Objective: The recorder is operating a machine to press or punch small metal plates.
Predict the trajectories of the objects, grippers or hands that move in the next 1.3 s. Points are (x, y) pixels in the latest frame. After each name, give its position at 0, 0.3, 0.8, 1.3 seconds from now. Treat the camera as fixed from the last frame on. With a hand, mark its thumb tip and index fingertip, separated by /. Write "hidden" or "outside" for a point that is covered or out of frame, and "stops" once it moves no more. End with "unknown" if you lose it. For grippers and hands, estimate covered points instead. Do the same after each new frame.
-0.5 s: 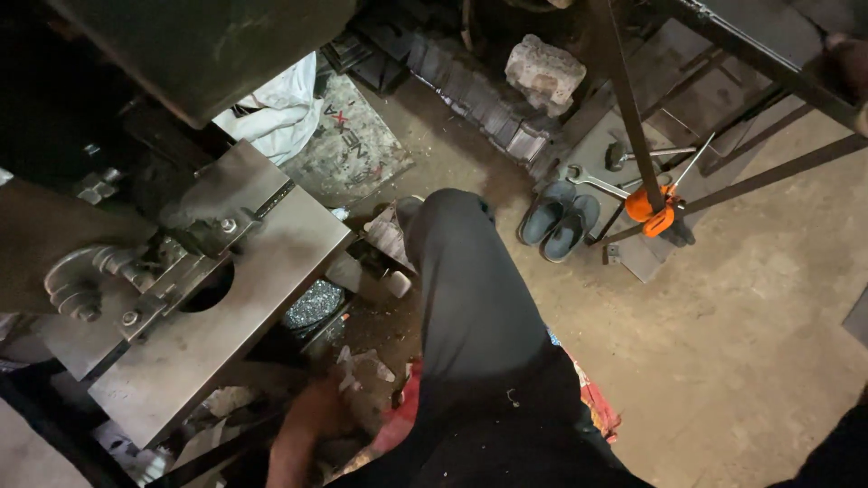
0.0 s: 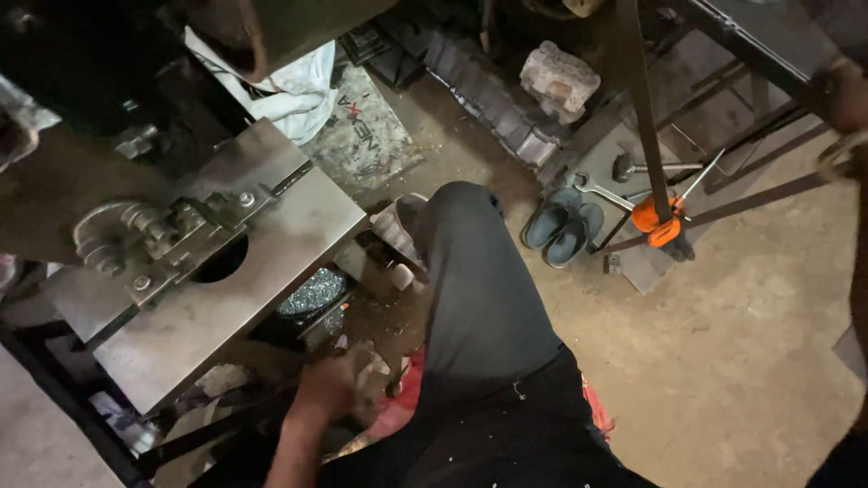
small dark metal plate: hidden (566, 177) (262, 255) (304, 238)
left hand: (373, 372)/(367, 347) (374, 384)/(365, 342) (374, 323)/(370, 319) (131, 408)/(94, 389)

